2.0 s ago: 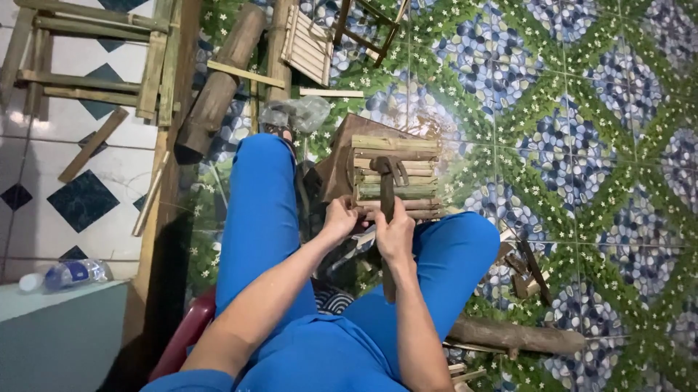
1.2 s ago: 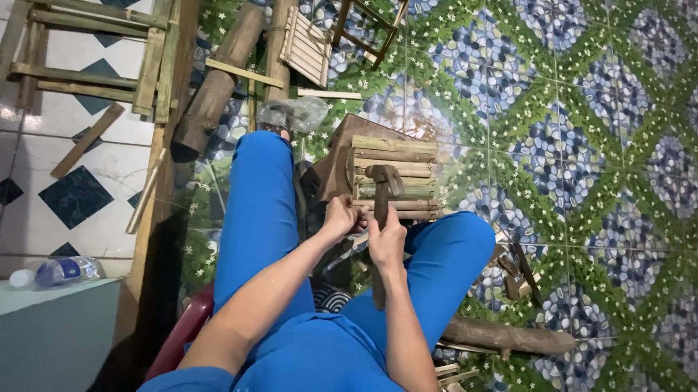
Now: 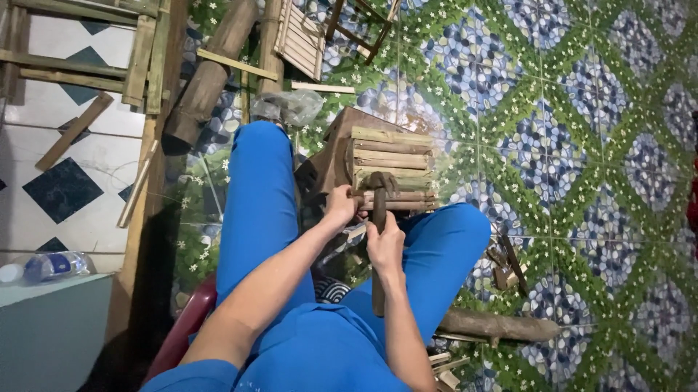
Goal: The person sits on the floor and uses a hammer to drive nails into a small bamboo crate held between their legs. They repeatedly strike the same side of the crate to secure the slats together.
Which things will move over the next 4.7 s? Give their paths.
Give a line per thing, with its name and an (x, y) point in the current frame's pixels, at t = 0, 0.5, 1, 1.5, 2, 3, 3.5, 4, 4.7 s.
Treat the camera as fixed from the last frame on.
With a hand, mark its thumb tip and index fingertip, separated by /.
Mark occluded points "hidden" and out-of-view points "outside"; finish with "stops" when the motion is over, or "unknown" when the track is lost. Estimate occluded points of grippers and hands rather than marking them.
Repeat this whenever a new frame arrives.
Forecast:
claw hammer with wooden handle: (380, 222) (380, 234) (385, 232) (381, 234) (380, 242) (410, 248) (410, 246) (412, 247) (374, 235)
small slatted bamboo crate: (392, 169) (394, 166) (395, 165) (396, 166) (394, 166) (395, 175) (395, 174) (399, 173) (363, 173)
left hand: (364, 201)/(363, 198) (357, 190)/(359, 193) (361, 188)/(362, 192) (360, 187)/(362, 193) (363, 188)/(363, 192) (376, 190)/(370, 186) (378, 188)/(369, 181) (378, 186)/(372, 179) (336, 186)/(331, 183)
right hand: (372, 222)/(377, 214) (372, 233)/(378, 225) (378, 233)/(383, 225) (374, 235)/(376, 230) (371, 243)/(378, 233) (401, 242)/(401, 246) (401, 241)/(403, 245) (404, 241)/(406, 245) (365, 235)/(367, 233)

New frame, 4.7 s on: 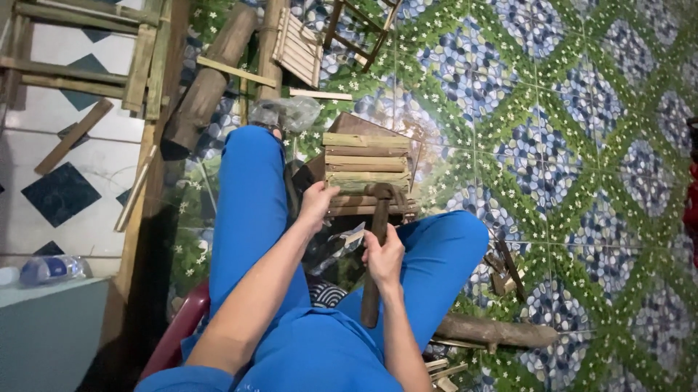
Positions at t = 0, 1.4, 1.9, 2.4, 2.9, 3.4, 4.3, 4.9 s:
claw hammer with wooden handle: (378, 234) (393, 229) (401, 230) (400, 228) (403, 204) (404, 202) (398, 205) (398, 192)
left hand: (340, 186)/(335, 185) (337, 182)/(330, 185) (336, 183)/(328, 185) (336, 182)/(331, 186) (333, 175)/(330, 181) (337, 175)/(331, 185) (345, 175)/(332, 175) (350, 174)/(332, 169)
right hand: (369, 234)/(371, 232) (385, 225)/(394, 220) (394, 227)/(398, 227) (392, 226)/(396, 226) (400, 197)/(400, 200) (401, 197)/(405, 194) (392, 204)/(398, 203) (387, 192)/(396, 188)

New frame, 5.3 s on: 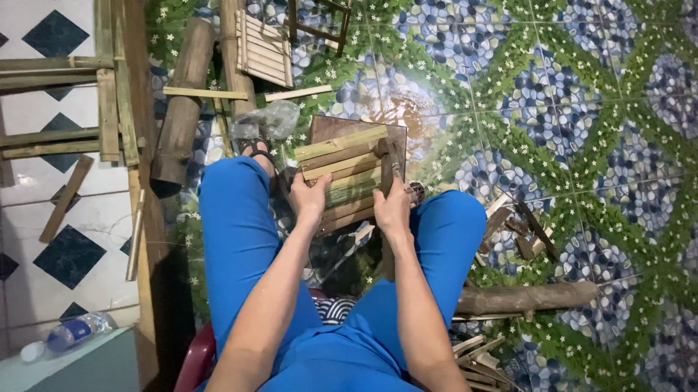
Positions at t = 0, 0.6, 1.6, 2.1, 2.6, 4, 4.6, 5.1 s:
claw hammer with wooden handle: (387, 189) (400, 187) (388, 198) (376, 200) (396, 217) (389, 223) (388, 221) (385, 212)
left hand: (330, 175)/(313, 174) (330, 175)/(314, 174) (331, 174)/(314, 173) (331, 174)/(313, 174) (330, 172)/(313, 174) (302, 165)/(306, 169) (308, 141)/(304, 136) (311, 146)/(314, 138)
right hand: (377, 190)/(387, 181) (393, 188)/(400, 179) (376, 197)/(382, 188) (364, 204)/(370, 198) (387, 216)/(397, 208) (376, 216)/(379, 217) (374, 213)/(376, 212) (372, 207)/(373, 205)

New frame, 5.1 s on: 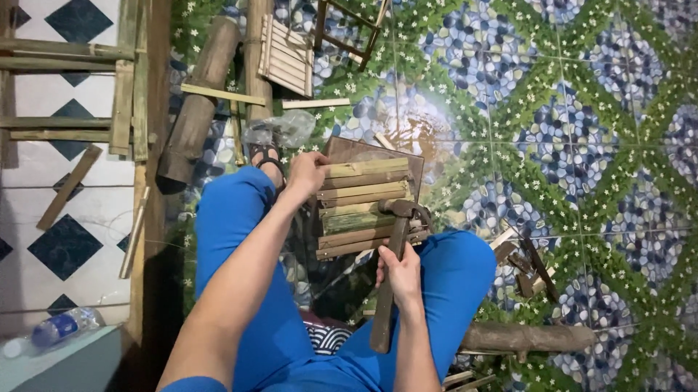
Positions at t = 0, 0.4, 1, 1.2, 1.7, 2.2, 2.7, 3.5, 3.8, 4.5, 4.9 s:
claw hammer with wooden handle: (395, 253) (396, 251) (397, 251) (397, 251) (397, 250) (398, 251) (397, 250) (400, 256) (396, 262) (410, 266) (406, 255)
small slatted bamboo crate: (368, 207) (367, 207) (369, 207) (369, 207) (369, 206) (370, 207) (367, 205) (356, 196) (352, 197) (332, 183) (335, 186)
left hand: (325, 170)/(329, 162) (315, 166)/(322, 162) (319, 170)/(321, 163) (318, 169)/(321, 164) (320, 171)/(321, 165) (319, 170)/(322, 163) (329, 170)/(328, 163) (325, 216)/(316, 222) (333, 219)/(320, 217) (304, 200)/(293, 198) (311, 206)/(300, 204)
right hand: (382, 246)/(383, 243) (383, 246)/(385, 242) (383, 246)/(386, 241) (384, 246)/(387, 241) (384, 246)/(387, 240) (384, 246)/(388, 240) (384, 245)/(387, 241) (384, 250)/(387, 259) (383, 253)/(384, 258) (399, 261)/(402, 261) (400, 251)/(405, 246)

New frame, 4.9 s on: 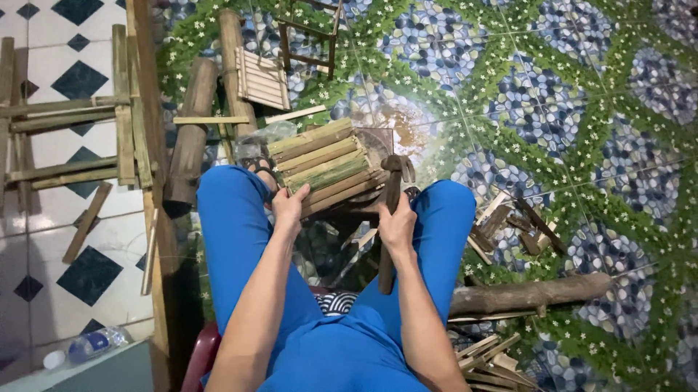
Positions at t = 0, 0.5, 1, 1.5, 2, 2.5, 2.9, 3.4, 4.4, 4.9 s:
claw hammer with wooden handle: (392, 205) (388, 206) (389, 208) (389, 210) (388, 201) (379, 191) (379, 185) (378, 178) (381, 205) (380, 214)
right hand: (386, 202)/(390, 198) (380, 208)/(387, 199) (379, 213)/(391, 196) (378, 213)/(384, 202) (377, 203)/(385, 191) (370, 194)/(377, 184) (371, 192)/(378, 185) (367, 179)/(375, 167) (373, 206)/(380, 199) (370, 212)/(378, 205)

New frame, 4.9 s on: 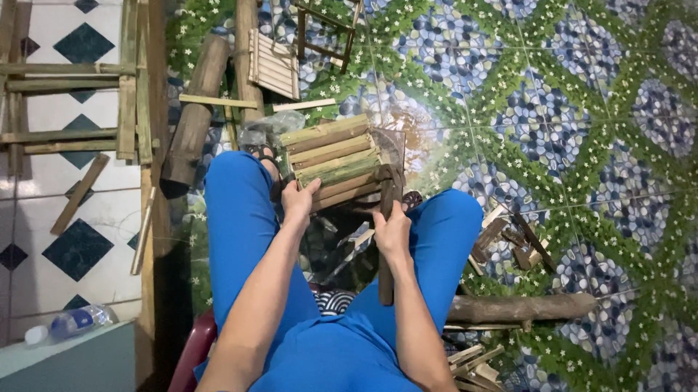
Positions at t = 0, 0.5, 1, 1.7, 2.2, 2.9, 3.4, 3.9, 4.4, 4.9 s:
claw hammer with wooden handle: (386, 215) (387, 219) (354, 220) (401, 217) (399, 215) (385, 208) (379, 200) (383, 206) (388, 211) (389, 207)
small slatted bamboo crate: (333, 162) (334, 163) (336, 161) (337, 165) (337, 163) (336, 162) (334, 159) (336, 160) (337, 166) (343, 185)
left hand: (317, 183)/(305, 186) (317, 183)/(305, 185) (318, 183)/(307, 185) (320, 182)/(309, 184) (318, 182)/(308, 185) (319, 179)/(305, 182) (319, 179)/(304, 181) (318, 166)/(303, 170) (318, 158)/(304, 157) (328, 182)/(309, 181)
right hand: (377, 212)/(385, 205) (380, 218)/(385, 214) (346, 233)/(354, 222) (389, 215)/(395, 210) (394, 211)/(399, 210) (377, 206)/(380, 209) (370, 197)/(374, 198) (372, 203)/(376, 208) (378, 207)/(381, 212) (384, 204)/(390, 198)

